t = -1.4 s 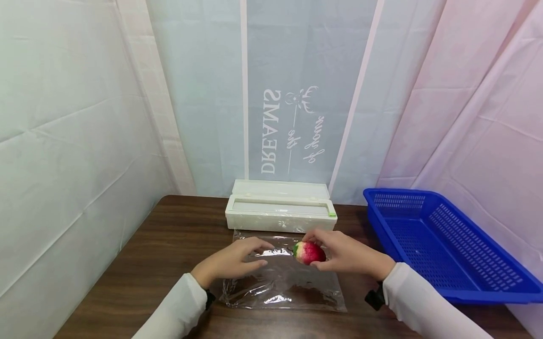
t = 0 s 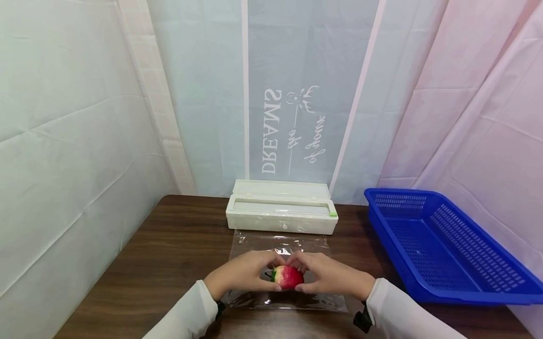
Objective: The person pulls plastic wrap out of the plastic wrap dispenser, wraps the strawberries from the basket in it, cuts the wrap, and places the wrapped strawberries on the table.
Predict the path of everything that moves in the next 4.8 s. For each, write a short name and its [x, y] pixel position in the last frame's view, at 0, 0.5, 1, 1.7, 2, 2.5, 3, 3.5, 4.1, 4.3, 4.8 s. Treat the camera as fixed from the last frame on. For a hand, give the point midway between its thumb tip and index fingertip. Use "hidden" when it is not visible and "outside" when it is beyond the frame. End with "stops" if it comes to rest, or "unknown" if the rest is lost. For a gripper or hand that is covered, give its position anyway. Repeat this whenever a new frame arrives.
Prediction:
red strawberry: [287, 277] [286, 287] [285, 290] [285, 291] [285, 292] [285, 292] [285, 292] [285, 292] [284, 286] [284, 285] [283, 279]
left hand: [288, 280] [287, 290] [285, 294] [283, 294] [274, 291] [262, 315] [262, 309] [267, 296] [273, 284] [272, 281] [270, 272]
right hand: [294, 280] [295, 289] [294, 294] [292, 294] [302, 295] [310, 312] [310, 311] [309, 306] [301, 289] [301, 286] [302, 275]

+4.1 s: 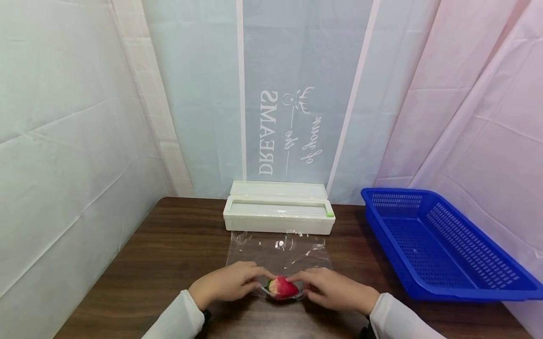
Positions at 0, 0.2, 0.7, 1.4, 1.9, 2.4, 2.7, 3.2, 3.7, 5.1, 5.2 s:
red strawberry: [283, 287] [282, 287] [281, 280] [283, 278] [284, 278] [282, 275] [282, 267] [280, 261] [281, 259] [281, 244] [281, 243]
clear plastic wrap sheet: [280, 266] [280, 265] [279, 261] [280, 260] [280, 257] [279, 254] [279, 252] [280, 251] [281, 251] [279, 243] [279, 242]
left hand: [271, 286] [270, 283] [268, 274] [260, 269] [280, 275] [281, 276] [277, 273] [277, 261] [281, 256] [282, 240] [280, 240]
right hand: [299, 290] [299, 287] [300, 276] [304, 271] [290, 280] [284, 280] [283, 270] [284, 260] [284, 254] [280, 247] [280, 245]

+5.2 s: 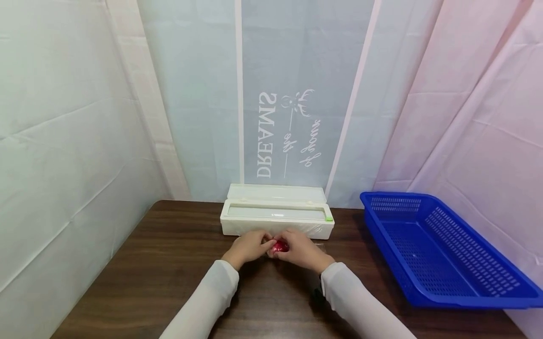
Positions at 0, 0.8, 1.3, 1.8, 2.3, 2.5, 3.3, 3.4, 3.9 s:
left hand: [278, 245] [261, 243] [225, 212] [226, 211] [228, 213] stops
right hand: [278, 250] [278, 250] [277, 250] [276, 248] [282, 237] [293, 225] [331, 219] stops

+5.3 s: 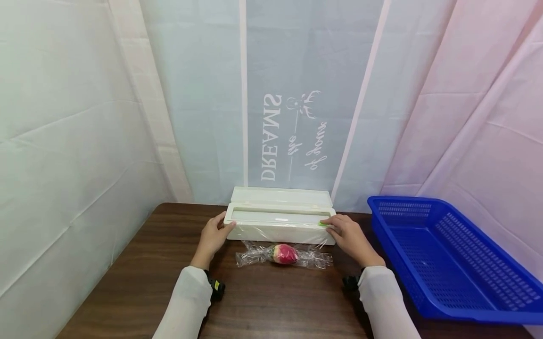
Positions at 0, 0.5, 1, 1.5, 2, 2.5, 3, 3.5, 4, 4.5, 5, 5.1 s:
green cutter slider of the wrap dispenser: [323, 223] [317, 223] [317, 222] [318, 224] [316, 223] [313, 223] [308, 223] [302, 222] stops
right hand: [328, 228] [326, 229] [318, 224] [319, 228] [318, 229] [316, 229] [314, 228] [310, 227] [308, 227] [307, 224] [299, 226] [299, 227]

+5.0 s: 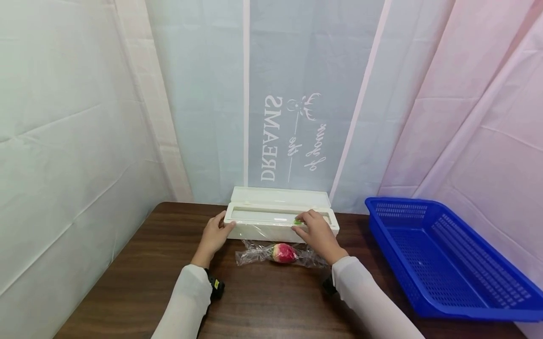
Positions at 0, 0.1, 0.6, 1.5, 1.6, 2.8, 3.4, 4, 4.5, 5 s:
green cutter slider of the wrap dispenser: [298, 221] [298, 221] [297, 223] [288, 221] [287, 222] [282, 221] [282, 221] [282, 222] [281, 222] [275, 220]
right hand: [298, 226] [298, 226] [298, 226] [293, 225] [293, 225] [290, 221] [283, 225] [283, 226] [282, 226] [279, 225]

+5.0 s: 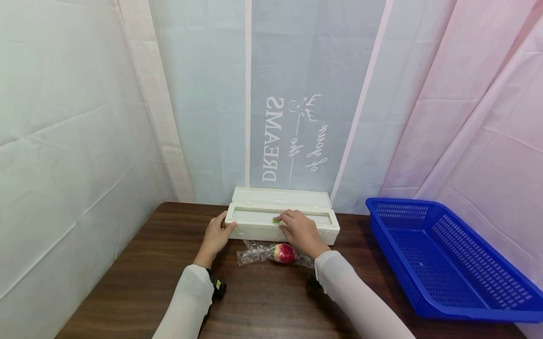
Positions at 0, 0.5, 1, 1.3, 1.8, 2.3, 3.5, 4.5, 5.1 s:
green cutter slider of the wrap dispenser: [277, 220] [271, 220] [268, 220] [269, 220] [269, 220] [268, 221] [258, 221] [251, 220] [251, 220]
right hand: [280, 225] [278, 224] [277, 224] [277, 222] [271, 221] [269, 224] [264, 224] [261, 223] [253, 221]

